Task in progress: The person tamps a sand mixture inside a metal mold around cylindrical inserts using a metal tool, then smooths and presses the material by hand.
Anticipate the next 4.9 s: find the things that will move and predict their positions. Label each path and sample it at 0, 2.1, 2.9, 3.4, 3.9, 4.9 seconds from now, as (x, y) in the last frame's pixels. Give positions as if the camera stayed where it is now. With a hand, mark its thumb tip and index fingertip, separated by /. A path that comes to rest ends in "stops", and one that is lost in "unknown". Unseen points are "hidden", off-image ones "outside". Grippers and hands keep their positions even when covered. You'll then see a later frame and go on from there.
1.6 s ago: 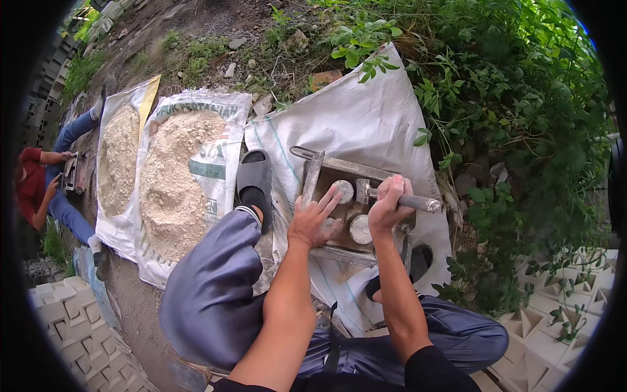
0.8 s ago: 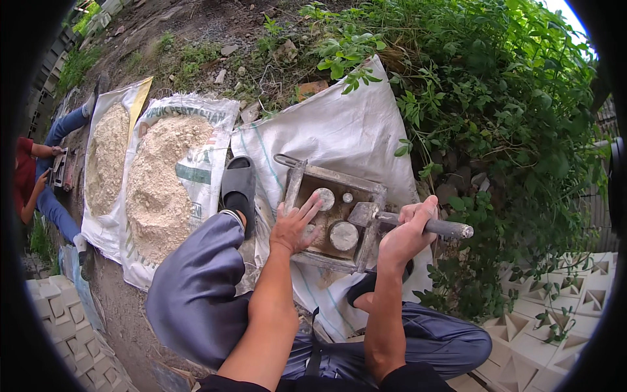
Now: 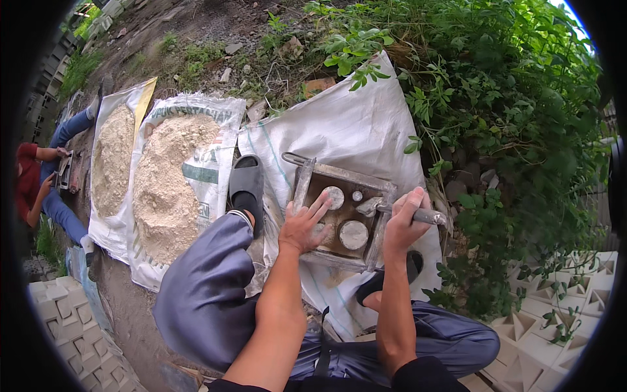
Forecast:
metal tamping tool: (404, 212) (390, 207) (411, 185) (387, 195) (386, 193) (343, 172)
right hand: (414, 189)/(399, 204) (399, 187)/(390, 203) (425, 166)/(417, 177) (387, 174)/(384, 193) (387, 175)/(380, 191) (322, 158)/(327, 173)

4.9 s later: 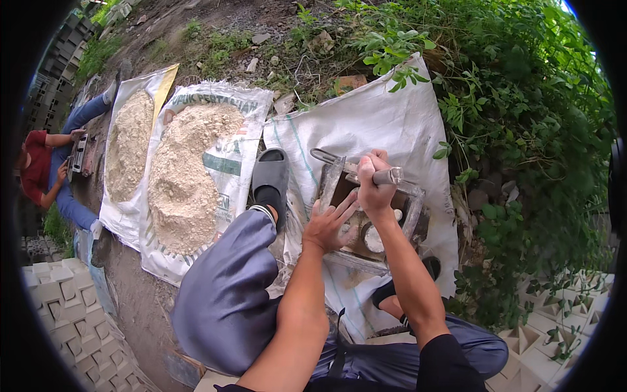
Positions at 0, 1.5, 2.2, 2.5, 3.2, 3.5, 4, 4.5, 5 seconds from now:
metal tamping tool: (376, 175) (394, 240) (407, 230) (418, 232) (414, 226) (410, 231) (406, 225) (395, 233) (404, 223)
left hand: (353, 229)/(353, 205) (344, 219)/(357, 200) (342, 220)/(355, 200) (342, 220)/(356, 199) (344, 220)/(358, 200) (343, 220)/(356, 200) (342, 220)/(356, 199) stops
right hand: (356, 160)/(360, 174) (377, 219)/(384, 232) (394, 217)/(396, 230) (406, 221)/(406, 233) (393, 218)/(394, 229) (389, 223)/(391, 232) (391, 221)/(392, 231) (381, 223)/(384, 231) (389, 215)/(391, 226)

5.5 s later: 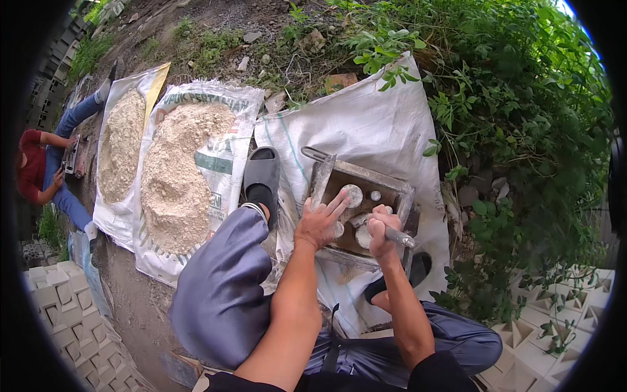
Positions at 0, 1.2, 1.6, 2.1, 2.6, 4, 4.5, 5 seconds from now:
metal tamping tool: (386, 230) (403, 231) (391, 232) (398, 232) (383, 227) (397, 235) (383, 229) (403, 228)

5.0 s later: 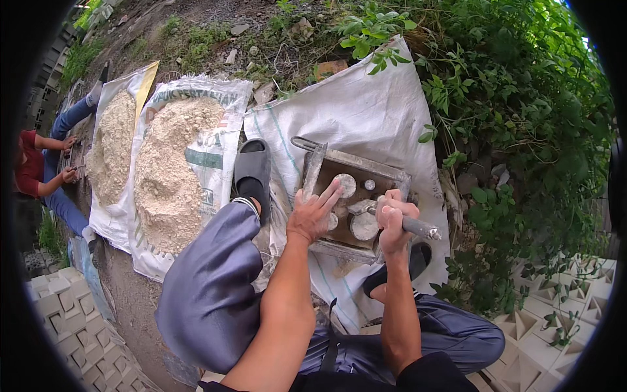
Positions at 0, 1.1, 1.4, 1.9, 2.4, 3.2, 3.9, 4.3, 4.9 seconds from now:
metal tamping tool: (398, 220) (377, 206) (379, 217) (391, 223) (375, 215) (363, 250) (387, 257) (381, 252) (381, 277)
right hand: (380, 211)/(381, 222) (366, 202)/(369, 211) (369, 211)/(371, 221) (370, 214)/(375, 222) (360, 206)/(362, 225) (359, 232)/(357, 249) (381, 237)/(372, 255) (377, 236)/(371, 249) (364, 251)/(363, 266)

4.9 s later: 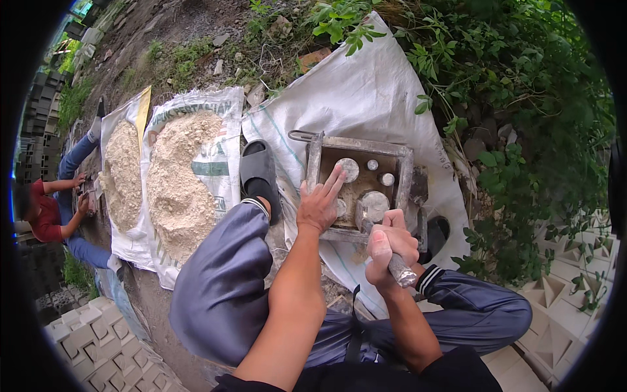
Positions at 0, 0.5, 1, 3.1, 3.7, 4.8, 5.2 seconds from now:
metal tamping tool: (389, 256) (372, 245) (372, 240) (375, 244) (376, 238) (391, 238) (391, 242)
right hand: (367, 231)/(370, 247) (360, 234)/(366, 249) (363, 224)/(365, 237) (375, 226)/(372, 248) (381, 220)/(373, 239) (391, 216)/(379, 235) (385, 218)/(376, 236)

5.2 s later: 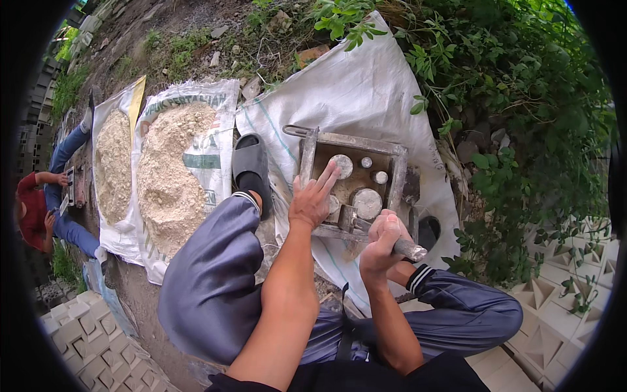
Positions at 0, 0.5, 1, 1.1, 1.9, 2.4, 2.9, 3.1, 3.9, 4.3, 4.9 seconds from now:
metal tamping tool: (384, 238) (373, 227) (374, 230) (372, 221) (370, 231) (386, 221) (367, 229) (369, 218) (373, 224) (371, 247) (369, 241)
left hand: (324, 194)/(337, 170) (320, 194)/(332, 170) (322, 194)/(336, 169) (320, 196)/(333, 171) (321, 195)/(335, 169) (322, 196)/(335, 170) (321, 196)/(333, 172) (313, 187)/(319, 165) (302, 176)/(305, 181) stops
right hand: (379, 214)/(369, 231) (374, 212)/(363, 228) (377, 211)/(367, 230) (375, 203)/(366, 223) (372, 213)/(365, 235) (380, 200)/(370, 219) (364, 210)/(357, 224) (362, 198)/(357, 215) (385, 204)/(372, 225) (367, 220)/(353, 236) (369, 217)/(362, 241)

